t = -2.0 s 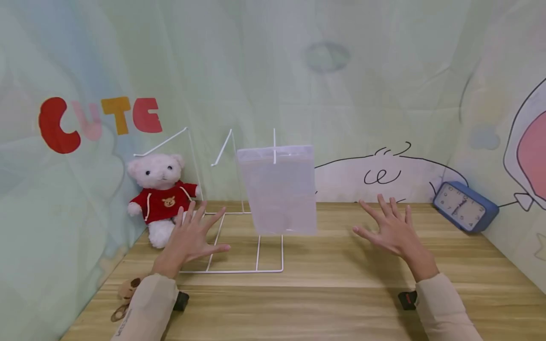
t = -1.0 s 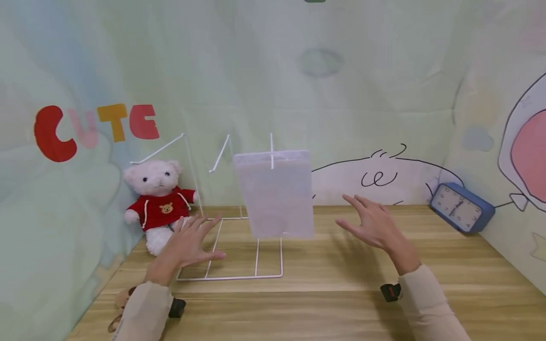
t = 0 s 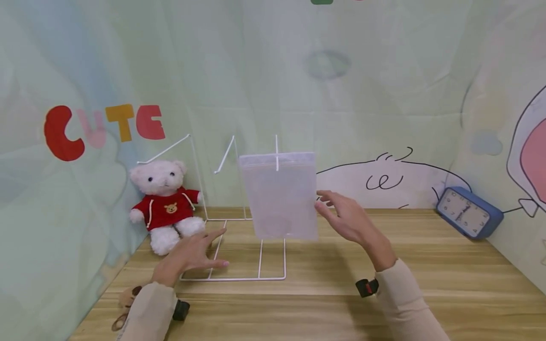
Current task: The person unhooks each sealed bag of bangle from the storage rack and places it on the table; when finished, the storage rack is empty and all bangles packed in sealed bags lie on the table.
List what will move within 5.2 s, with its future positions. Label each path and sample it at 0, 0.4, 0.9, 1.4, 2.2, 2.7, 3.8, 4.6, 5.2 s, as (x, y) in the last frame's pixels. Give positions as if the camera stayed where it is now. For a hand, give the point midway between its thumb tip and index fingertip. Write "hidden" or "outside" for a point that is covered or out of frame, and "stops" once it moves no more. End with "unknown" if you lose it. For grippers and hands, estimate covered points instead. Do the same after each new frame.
sealed bag with pale pink bangle: (282, 198) (283, 199) (282, 199) (284, 198) (290, 196) (296, 195) (310, 197) (312, 199) (318, 197)
left hand: (218, 246) (218, 249) (218, 255) stops
right hand: (305, 197) (299, 198) (297, 203) (301, 201) (308, 198) (313, 193) (323, 188) (327, 189) (335, 185)

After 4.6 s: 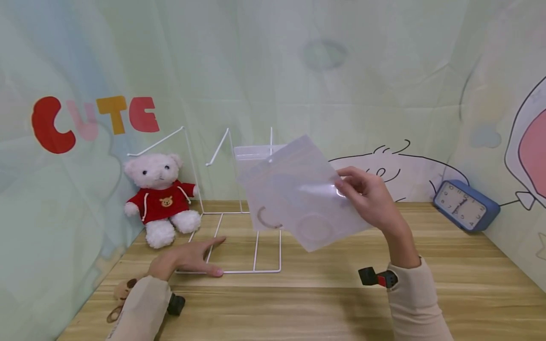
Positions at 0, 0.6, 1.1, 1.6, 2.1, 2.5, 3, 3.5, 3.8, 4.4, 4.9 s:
sealed bag with pale pink bangle: (307, 193) (313, 191) (336, 181) (353, 177) (366, 174) (369, 171) (370, 172) (360, 178) (354, 183) (342, 199) (337, 207)
right hand: (322, 182) (330, 179) (356, 171) (374, 168) (388, 166) (393, 166) (389, 166) (374, 171) (365, 175) (346, 187) (340, 192)

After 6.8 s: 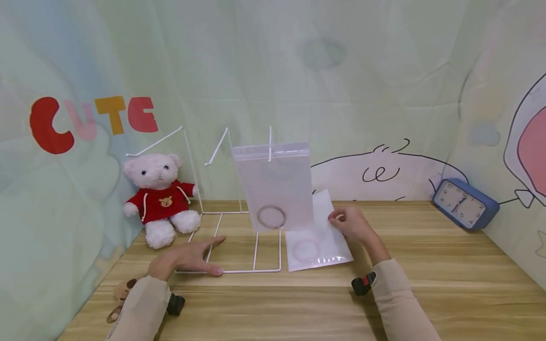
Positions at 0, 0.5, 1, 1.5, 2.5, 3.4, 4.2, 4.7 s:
right hand: (319, 219) (320, 228) (323, 229) (327, 230) (325, 224) (307, 199) (294, 196) (299, 193)

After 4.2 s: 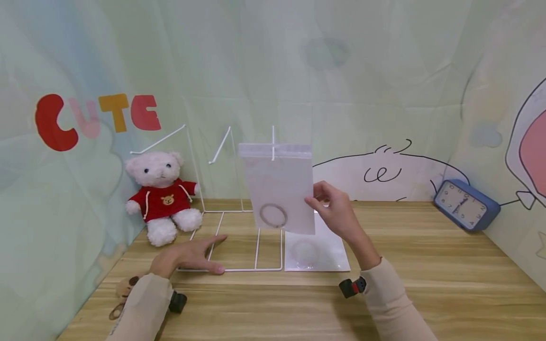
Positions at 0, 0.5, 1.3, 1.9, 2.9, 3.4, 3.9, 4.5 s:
sealed bag with dark brown bangle: (278, 189) (282, 189) (296, 186) (309, 186) (318, 181) (338, 176) (350, 176) (358, 180)
right hand: (297, 195) (301, 193) (315, 183) (329, 175) (346, 164) (365, 159) (375, 157) (376, 162)

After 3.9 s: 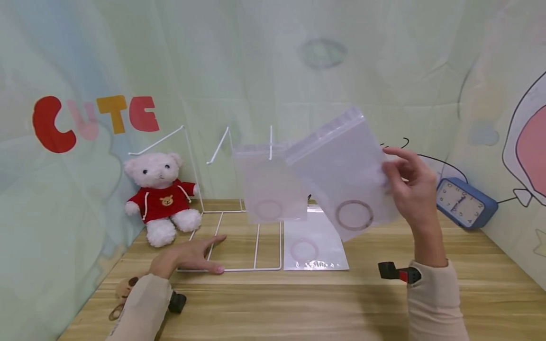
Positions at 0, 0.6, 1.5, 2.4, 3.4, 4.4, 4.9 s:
sealed bag with dark brown bangle: (348, 175) (355, 180) (366, 195) (368, 211) (368, 222) (369, 231) (369, 233)
right hand: (372, 156) (373, 162) (369, 178) (372, 190) (375, 200) (375, 222) (377, 227)

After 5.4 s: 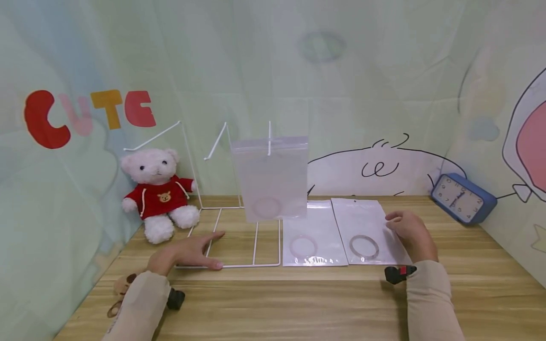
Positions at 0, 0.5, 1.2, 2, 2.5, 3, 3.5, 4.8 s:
sealed bag with rose pink bangle: (272, 180) (272, 180) (272, 180) (272, 180) (272, 180) (272, 180) (274, 183) (293, 180)
right hand: (376, 222) (367, 213) (346, 202) (328, 193) (314, 191) (301, 195) (287, 197) (307, 179)

